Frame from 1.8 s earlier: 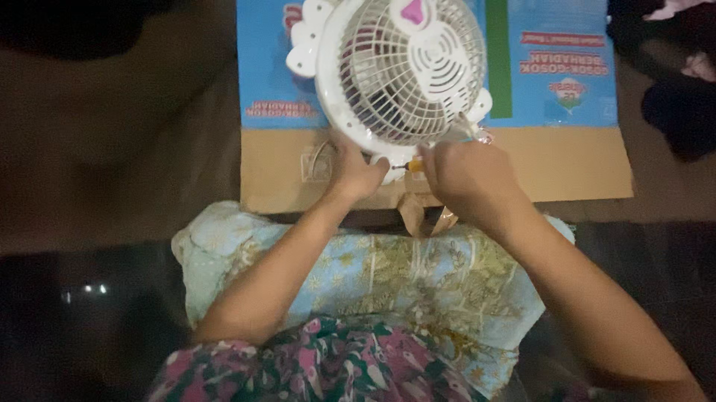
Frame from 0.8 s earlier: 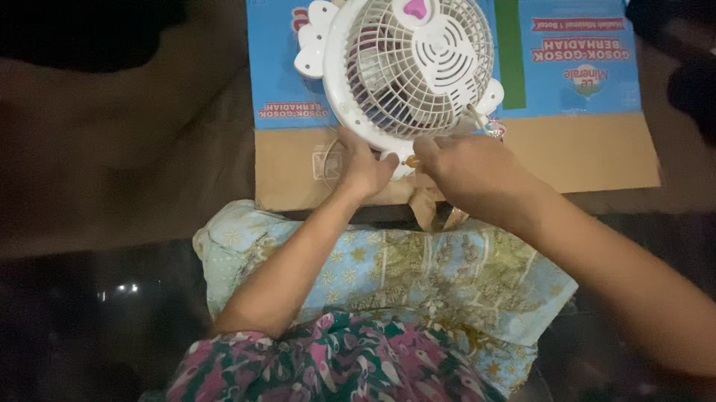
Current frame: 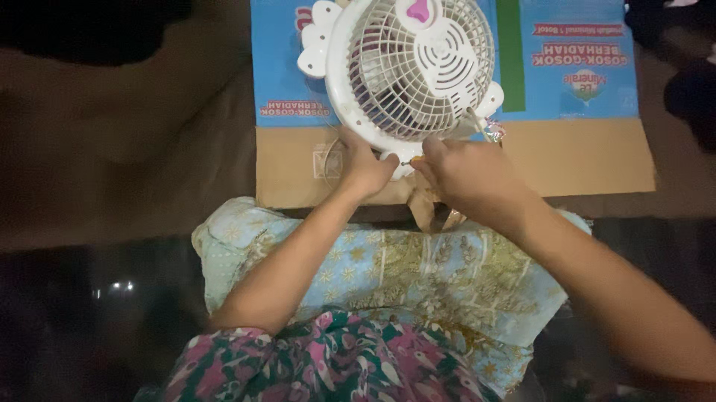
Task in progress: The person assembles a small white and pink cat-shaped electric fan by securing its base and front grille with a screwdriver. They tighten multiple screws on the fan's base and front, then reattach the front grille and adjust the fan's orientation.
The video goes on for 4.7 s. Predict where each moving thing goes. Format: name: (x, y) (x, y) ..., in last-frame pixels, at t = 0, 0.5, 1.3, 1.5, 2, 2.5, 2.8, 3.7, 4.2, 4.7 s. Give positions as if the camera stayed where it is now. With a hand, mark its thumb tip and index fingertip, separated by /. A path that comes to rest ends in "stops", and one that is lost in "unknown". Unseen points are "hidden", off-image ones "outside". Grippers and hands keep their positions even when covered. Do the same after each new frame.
white and pink cat-shaped fan: (409, 67) (403, 72) (412, 73) (409, 70) (427, 65) (427, 65) (413, 68) stops
yellow-handled screwdriver: (418, 162) (453, 151) (616, 66) (587, 64) (515, 62) (535, 55) (527, 110) (474, 143) (525, 113) (506, 121)
left hand: (394, 154)/(350, 124) (388, 138)/(360, 121) (353, 122)/(331, 108) (344, 109)/(319, 95) (391, 136)/(383, 126) (421, 184)/(430, 170) (428, 183)/(431, 165) (429, 185)/(431, 172) (432, 186)/(433, 165) (430, 185)/(430, 165)
right hand: (417, 166)/(437, 158) (498, 130)/(496, 133) (661, 58)/(628, 68) (589, 37)/(573, 56) (504, 60)/(511, 56) (528, 58)/(530, 53) (509, 124)/(507, 121) (465, 150)/(469, 138) (517, 101)/(510, 105) (497, 118)/(499, 118)

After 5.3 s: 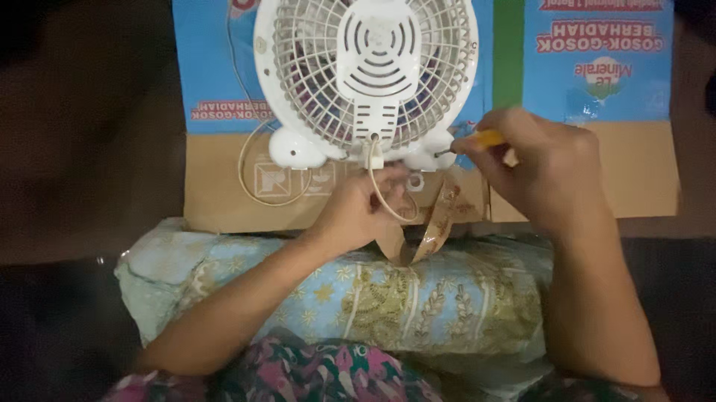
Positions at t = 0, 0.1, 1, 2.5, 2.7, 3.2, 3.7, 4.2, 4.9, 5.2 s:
white and pink cat-shaped fan: (366, 54) (359, 53) (353, 49) (349, 48) (351, 48) (352, 49) (352, 49) (359, 49) (355, 49) (352, 39)
yellow-handled screwdriver: (477, 141) (463, 144) (455, 145) (457, 150) (460, 145) (457, 153) (451, 153) (469, 142) (458, 156) (473, 145)
left hand: (403, 197)/(404, 175) (413, 190)/(412, 164) (442, 171)/(448, 127) (435, 160)/(449, 134) (440, 160)/(455, 128) (431, 165)/(452, 127) (430, 162)/(450, 125) (441, 165)/(454, 136) (434, 162)/(452, 131) (447, 169)/(452, 130)
right hand: (453, 144)/(486, 134) (436, 151)/(480, 146) (459, 162)/(468, 131) (438, 162)/(466, 114) (457, 156)/(473, 135) (456, 168)/(459, 138) (440, 172)/(456, 121) (457, 153)/(493, 140) (453, 167)/(458, 142) (442, 142)/(486, 150)

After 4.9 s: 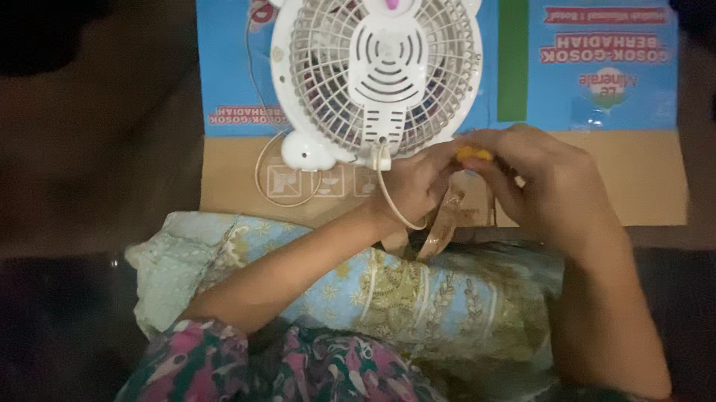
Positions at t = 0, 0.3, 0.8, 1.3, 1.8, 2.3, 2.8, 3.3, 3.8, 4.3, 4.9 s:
white and pink cat-shaped fan: (376, 61) (373, 52) (381, 53) (358, 42) (356, 39) (365, 33) (362, 47) (362, 47) (362, 47) (362, 62) (367, 61)
yellow-handled screwdriver: (470, 154) (485, 147) (552, 63) (450, 120) outside outside (555, 18) (586, 50) (531, 74) (512, 118) (489, 134)
left hand: (448, 166)/(465, 136) (461, 172)/(465, 135) (435, 167)/(450, 144) (341, 140)/(353, 131) (305, 140)/(314, 140) (276, 130)/(269, 135) (187, 55)/(180, 31) (321, 154)/(328, 145) (422, 175)/(428, 158) (421, 154)/(433, 144) (421, 155)/(434, 153)
right hand: (465, 164)/(470, 142) (456, 144)/(497, 152) (529, 43)/(528, 49) (422, 105)/(423, 126) outside outside outside (552, 1)/(553, 5) (499, 65)/(501, 53) (471, 129)/(471, 126) (457, 146)/(451, 138)

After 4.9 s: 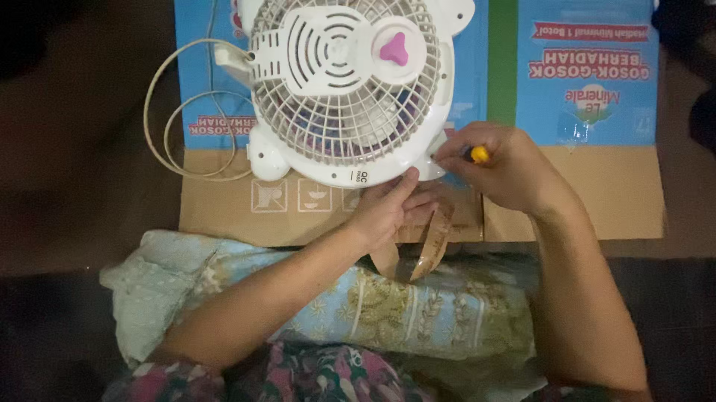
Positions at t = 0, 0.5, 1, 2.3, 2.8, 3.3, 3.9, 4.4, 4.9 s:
white and pink cat-shaped fan: (351, 76) (351, 79) (347, 81) (345, 86) stops
yellow-handled screwdriver: (480, 155) (474, 152) (462, 158) (482, 139) (464, 144) (475, 137) (470, 149) (472, 149) (466, 141)
left hand: (410, 171)/(424, 166) (413, 172)/(425, 169) (412, 174)/(426, 169) (417, 172)/(436, 174) (416, 173)/(433, 167) (418, 173)/(439, 176) (416, 174)/(435, 173) (417, 177)/(432, 174) (416, 177)/(429, 177)
right hand: (446, 166)/(440, 158) (443, 162)/(440, 155) (437, 162)/(443, 154) (497, 132)/(505, 113) (456, 144)/(466, 134) (481, 119)/(493, 108) (493, 124)/(496, 141) (501, 116)/(491, 129) (489, 118)/(486, 117)

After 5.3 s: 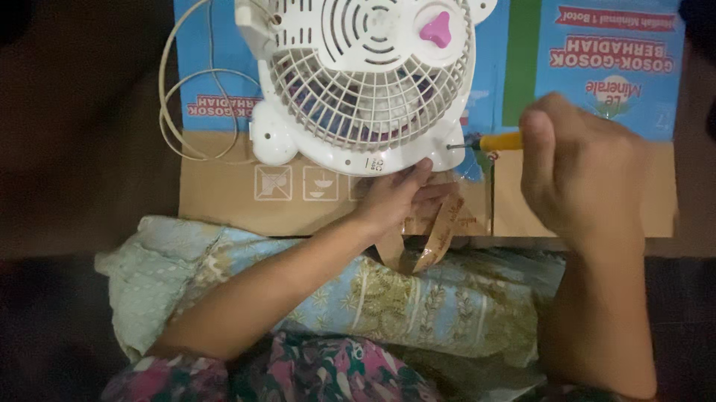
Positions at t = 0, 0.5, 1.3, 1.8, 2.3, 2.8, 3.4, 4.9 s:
white and pink cat-shaped fan: (366, 63) (362, 61) (363, 51) (359, 49) (359, 47) (363, 42) (364, 40) (384, 37)
yellow-handled screwdriver: (500, 142) (496, 130) (493, 135) (491, 129) (497, 135) (490, 133) (492, 127) (586, 119)
left hand: (427, 162)/(439, 157) (423, 162)/(438, 154) (420, 157)/(432, 154) (417, 153)/(426, 148) (418, 153)/(432, 150) (418, 154)/(427, 146) (419, 152)/(433, 151) (445, 185)/(458, 170)
right hand: (535, 116)/(537, 129) (522, 115)/(524, 112) (508, 118)/(530, 120) (495, 124)/(523, 132) (526, 123)/(524, 114) (487, 124)/(510, 131) (487, 112)/(509, 129) (638, 79)/(610, 102)

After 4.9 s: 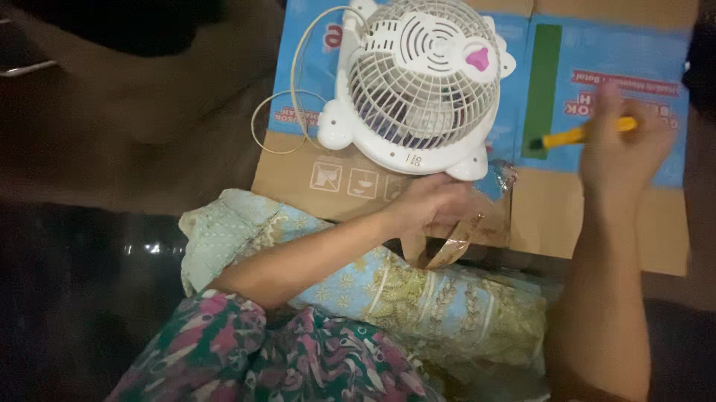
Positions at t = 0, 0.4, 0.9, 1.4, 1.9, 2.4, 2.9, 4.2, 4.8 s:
white and pink cat-shaped fan: (420, 80) (420, 71) (404, 40) (379, 20) (381, 4) (382, 7) (413, 39) (428, 80) (409, 97)
yellow-handled screwdriver: (571, 136) (509, 155) (512, 134) (470, 143) (508, 55) (526, 79) (582, 80) (562, 106) (503, 126)
left hand: (463, 189)/(475, 183) (412, 173)/(422, 130) (397, 131)/(385, 111) (386, 103)/(350, 85) (385, 93)/(351, 74) (391, 91)/(353, 70) (409, 129)/(389, 99) (406, 151)/(398, 149) (341, 126)/(341, 117)
right hand: (600, 102)/(588, 126) (512, 97)/(489, 118) (535, 61)/(519, 100) (488, 59)/(470, 101) (490, 50)/(498, 49) (485, 47)/(494, 44) (563, 58)/(564, 61) (531, 95)/(530, 94) (475, 130)/(474, 122)

